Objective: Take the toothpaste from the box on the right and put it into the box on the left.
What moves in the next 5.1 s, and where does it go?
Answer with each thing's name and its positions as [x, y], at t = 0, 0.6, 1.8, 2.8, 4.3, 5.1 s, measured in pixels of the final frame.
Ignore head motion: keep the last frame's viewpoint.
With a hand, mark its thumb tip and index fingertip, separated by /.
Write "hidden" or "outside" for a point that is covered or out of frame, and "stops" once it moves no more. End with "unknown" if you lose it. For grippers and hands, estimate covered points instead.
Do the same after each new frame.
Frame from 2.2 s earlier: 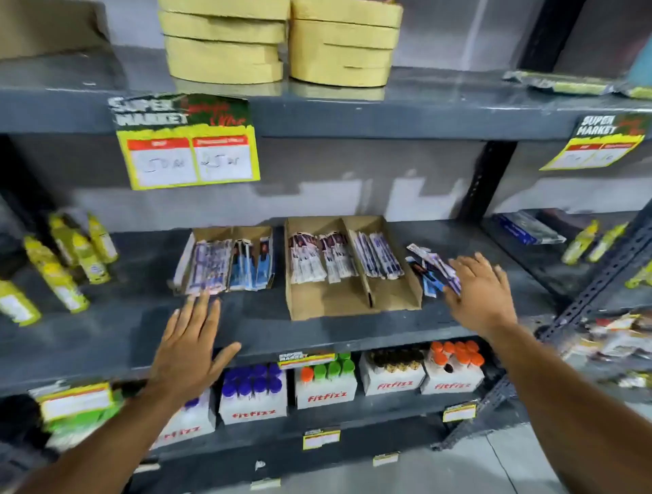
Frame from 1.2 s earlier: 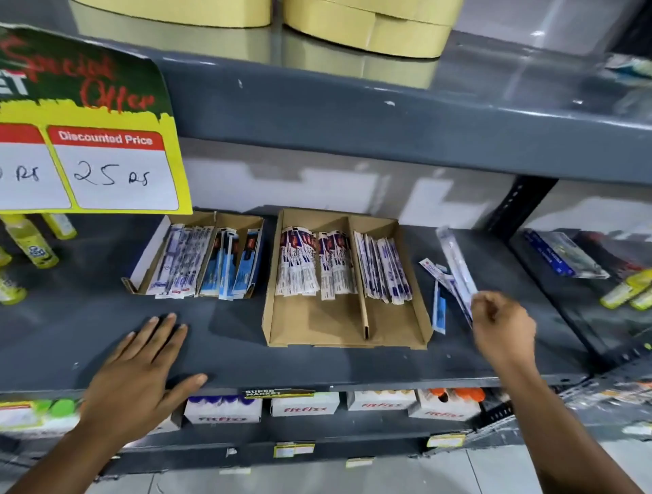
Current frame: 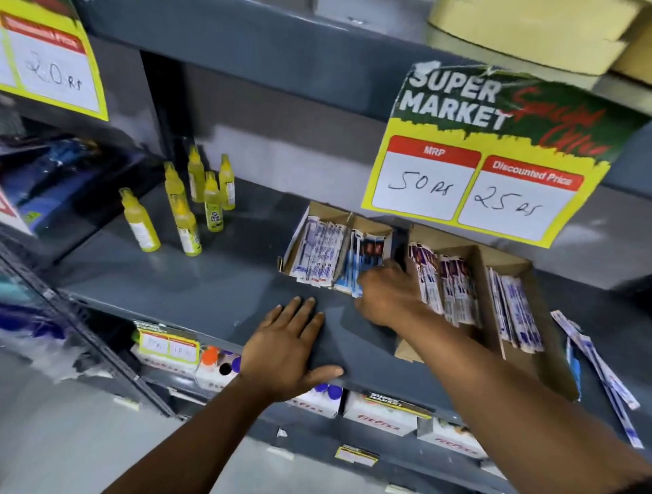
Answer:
white and purple toothpaste packet: [611, 392] [611, 392] [572, 315] [336, 255] hidden hidden
white and purple toothpaste packet: [595, 359] [595, 359] [595, 359] [595, 359] [590, 354] [385, 233]
left hand: [339, 366]/[316, 318] [336, 364]/[311, 321] [338, 358]/[308, 319] [335, 366]/[310, 327] [330, 358]/[306, 320] [277, 337]/[248, 303]
right hand: [364, 297]/[367, 289] [455, 275]/[460, 265] [570, 357]/[565, 358] [337, 251]/[328, 257] [637, 420]/[626, 415] [424, 240]/[419, 239]

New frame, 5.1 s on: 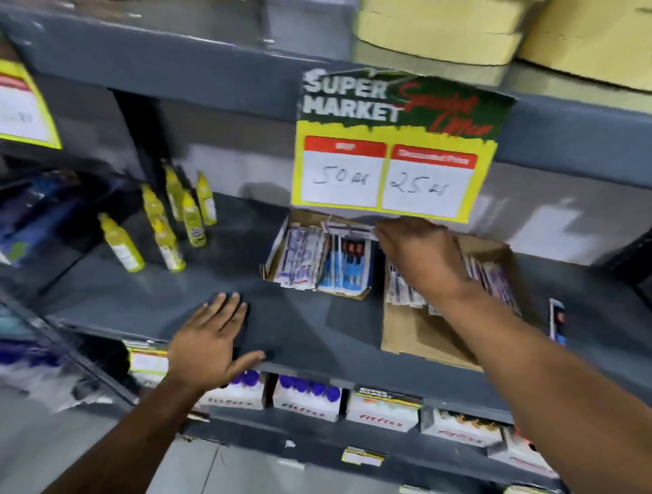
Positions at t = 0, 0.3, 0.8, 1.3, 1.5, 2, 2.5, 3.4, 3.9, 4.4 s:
white and purple toothpaste packet: [354, 230] [302, 255] [305, 255] hidden hidden hidden hidden hidden hidden hidden
blue toothpaste packet with red logo: [557, 324] [557, 324] [557, 324] [557, 324] [566, 335] [574, 317] [456, 265] [357, 256] [333, 288] [355, 259]
left hand: [264, 343]/[235, 313] [266, 353]/[239, 319] [265, 375]/[236, 320] [260, 371]/[231, 317] [271, 363]/[234, 315] stops
right hand: [394, 234]/[388, 233] [330, 267]/[318, 264] [327, 282]/[317, 281] [576, 335]/[591, 347] [553, 348]/[576, 370] [565, 338]/[567, 339] [458, 293]/[471, 289] [373, 273]/[374, 266] [376, 295]/[371, 286] [354, 275]/[351, 265]

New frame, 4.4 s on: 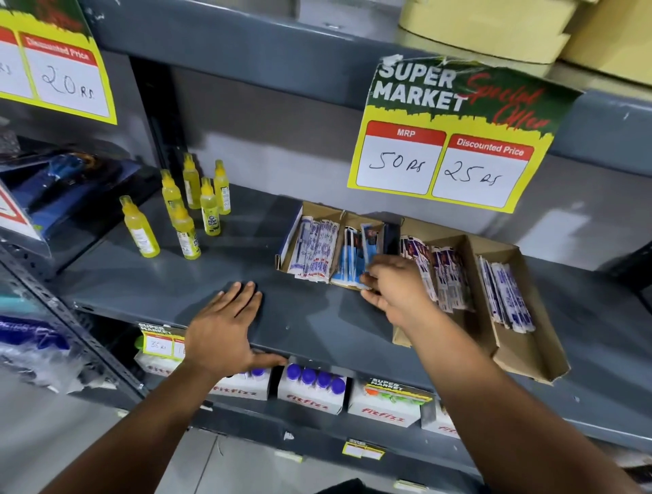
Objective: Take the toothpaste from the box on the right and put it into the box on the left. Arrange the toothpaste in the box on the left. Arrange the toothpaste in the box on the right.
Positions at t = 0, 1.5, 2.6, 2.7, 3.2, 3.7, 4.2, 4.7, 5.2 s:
left hand: [286, 353]/[250, 304] [287, 358]/[255, 304] [286, 360]/[256, 306] [286, 360]/[255, 306] [284, 360]/[255, 306] [287, 358]/[258, 288] stops
right hand: [369, 269]/[368, 258] [298, 267]/[305, 264] [291, 271]/[296, 259] [294, 280]/[295, 273] [290, 281]/[303, 284] [302, 309]/[313, 295] [402, 315]/[421, 284] [421, 306]/[444, 295] [422, 286]/[446, 283]

